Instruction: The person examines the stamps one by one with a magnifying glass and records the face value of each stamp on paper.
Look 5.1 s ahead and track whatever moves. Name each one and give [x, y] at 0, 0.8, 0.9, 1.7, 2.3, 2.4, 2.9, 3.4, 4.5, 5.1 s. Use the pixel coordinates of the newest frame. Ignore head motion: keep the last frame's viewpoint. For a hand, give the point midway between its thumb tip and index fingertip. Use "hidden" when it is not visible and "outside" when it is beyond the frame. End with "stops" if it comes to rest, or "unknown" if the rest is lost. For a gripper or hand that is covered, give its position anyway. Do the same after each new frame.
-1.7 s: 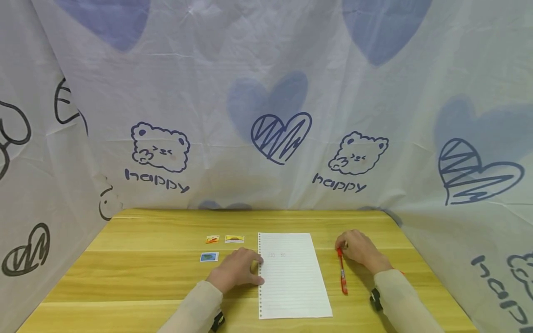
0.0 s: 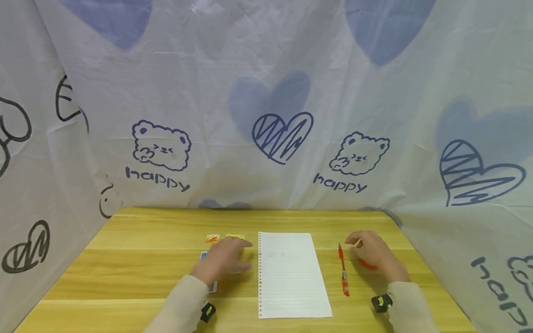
orange-red magnifying glass: [372, 265] [372, 265] [372, 265] [372, 265] [372, 265] [372, 265] [381, 264] [381, 263] [343, 244] [317, 241]
left hand: [251, 253] [212, 246] [208, 246] [204, 248] stops
right hand: [343, 243] [365, 248] [367, 249] [372, 252] [376, 254] [377, 254] [381, 260] [382, 261] [346, 243] [321, 238]

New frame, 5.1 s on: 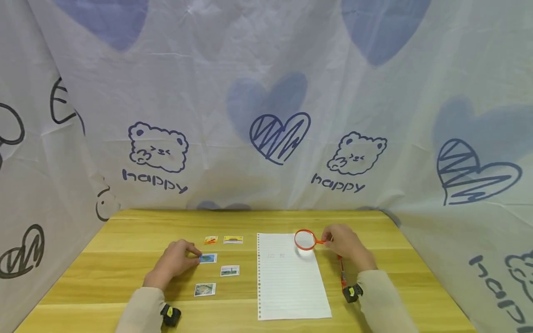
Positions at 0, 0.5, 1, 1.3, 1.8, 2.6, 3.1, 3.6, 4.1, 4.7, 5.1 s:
orange-red magnifying glass: [316, 241] [299, 241] [280, 240] [270, 239] [253, 241] [233, 248] [227, 254] [226, 256] [225, 256] [225, 256] [235, 250]
right hand: [320, 239] [304, 238] [287, 237] [276, 236] [260, 237] [242, 243] [237, 248] [235, 249] [235, 250] [235, 250] [244, 245]

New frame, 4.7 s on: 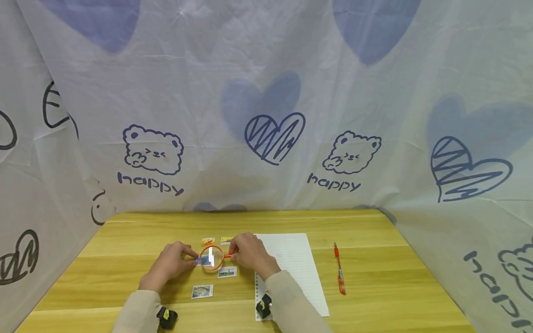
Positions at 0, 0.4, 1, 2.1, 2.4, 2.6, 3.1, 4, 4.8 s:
orange-red magnifying glass: [222, 257] [231, 251] [274, 239] [335, 242] [345, 245] [350, 245] [357, 249] [362, 254] [364, 256]
right hand: [232, 251] [241, 246] [284, 236] [343, 242] [353, 246] [358, 247] [365, 249] [369, 253] [369, 255]

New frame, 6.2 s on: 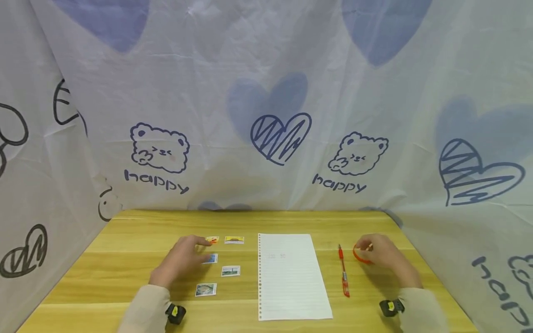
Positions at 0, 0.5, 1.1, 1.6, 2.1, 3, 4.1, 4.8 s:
red pen: [343, 271] [343, 271] [343, 271] [343, 271] [344, 272] [328, 235] [318, 232] [313, 235]
left hand: [213, 248] [242, 252] [256, 261] stops
right hand: [351, 247] [338, 248] [335, 251] [336, 252] [338, 255] [324, 240] [305, 239] [298, 243]

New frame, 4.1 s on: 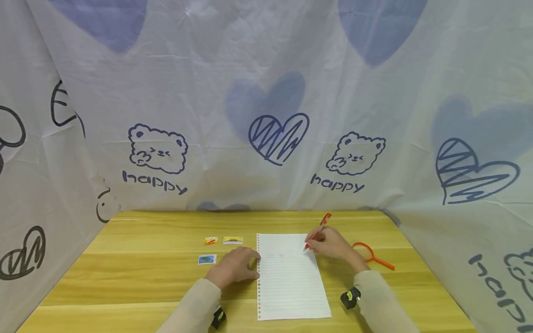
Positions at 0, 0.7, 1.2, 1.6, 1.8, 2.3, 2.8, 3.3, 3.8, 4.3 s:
right hand: [304, 239] [297, 242] [292, 244] stops

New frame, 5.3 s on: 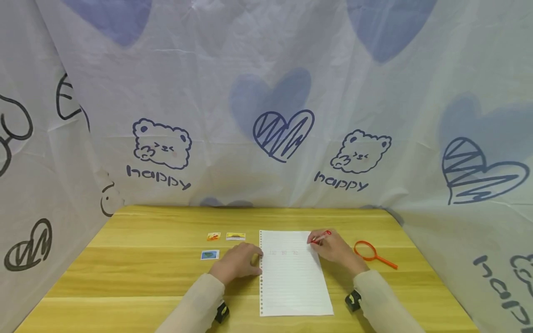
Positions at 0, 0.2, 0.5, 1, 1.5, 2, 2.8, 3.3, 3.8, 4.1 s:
red pen: [320, 238] [326, 246] [327, 250] [329, 257] [337, 263] [340, 265] [339, 269] stops
left hand: [261, 259] [261, 259] [261, 259] [261, 259] [261, 259] [261, 259] [261, 259] [261, 259] [259, 256] [243, 238]
right hand: [307, 241] [312, 239] [317, 238] [321, 241] [327, 243] [331, 245] [332, 248] [330, 248] [331, 243] [346, 242]

